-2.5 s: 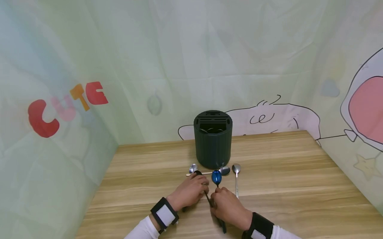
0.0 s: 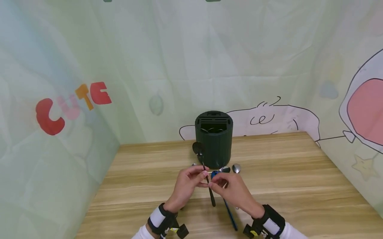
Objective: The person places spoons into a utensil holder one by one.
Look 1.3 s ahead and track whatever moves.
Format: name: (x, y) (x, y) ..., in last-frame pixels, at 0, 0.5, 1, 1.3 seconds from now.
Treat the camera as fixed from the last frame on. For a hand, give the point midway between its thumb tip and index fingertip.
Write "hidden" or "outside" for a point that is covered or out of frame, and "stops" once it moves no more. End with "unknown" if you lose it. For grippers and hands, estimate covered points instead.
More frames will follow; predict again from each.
black long-handled spoon: (206, 174) (213, 165) (214, 151) (215, 136)
left hand: (201, 170) (208, 165) (208, 150) (210, 134)
right hand: (203, 182) (206, 157) (207, 142) (209, 127)

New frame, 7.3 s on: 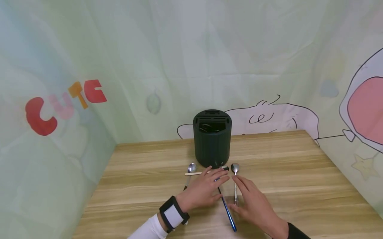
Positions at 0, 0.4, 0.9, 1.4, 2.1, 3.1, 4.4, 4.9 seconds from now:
blue metallic spoon: (224, 200) (224, 200) (224, 201) (220, 203) (220, 198) (225, 176) (222, 170) (224, 148)
left hand: (218, 185) (216, 191) (215, 196) (211, 200) (210, 194) (199, 159) (215, 169) (216, 148)
right hand: (222, 189) (220, 204) (220, 215) (224, 211) (227, 208) (221, 187) (215, 163) (217, 142)

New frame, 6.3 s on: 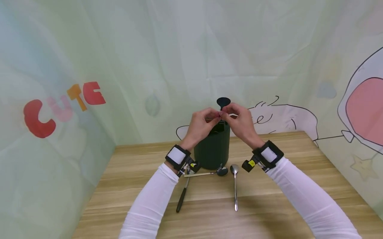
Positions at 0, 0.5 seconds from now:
right hand: (214, 112) (213, 121)

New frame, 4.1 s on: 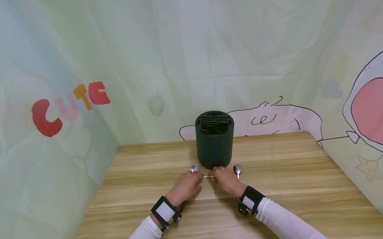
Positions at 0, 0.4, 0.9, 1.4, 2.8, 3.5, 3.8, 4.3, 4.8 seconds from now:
steel spoon with cream handle: (209, 177) (209, 184) (210, 186) (211, 174) (216, 170) (216, 154) (217, 142) (215, 126) (213, 116)
left hand: (194, 181) (194, 184) (195, 188) (197, 179) (207, 178) (209, 158) (210, 147) (207, 130) (206, 120)
right hand: (203, 177) (206, 181) (207, 181) (203, 163) (211, 161) (210, 146) (212, 136) (209, 121) (207, 112)

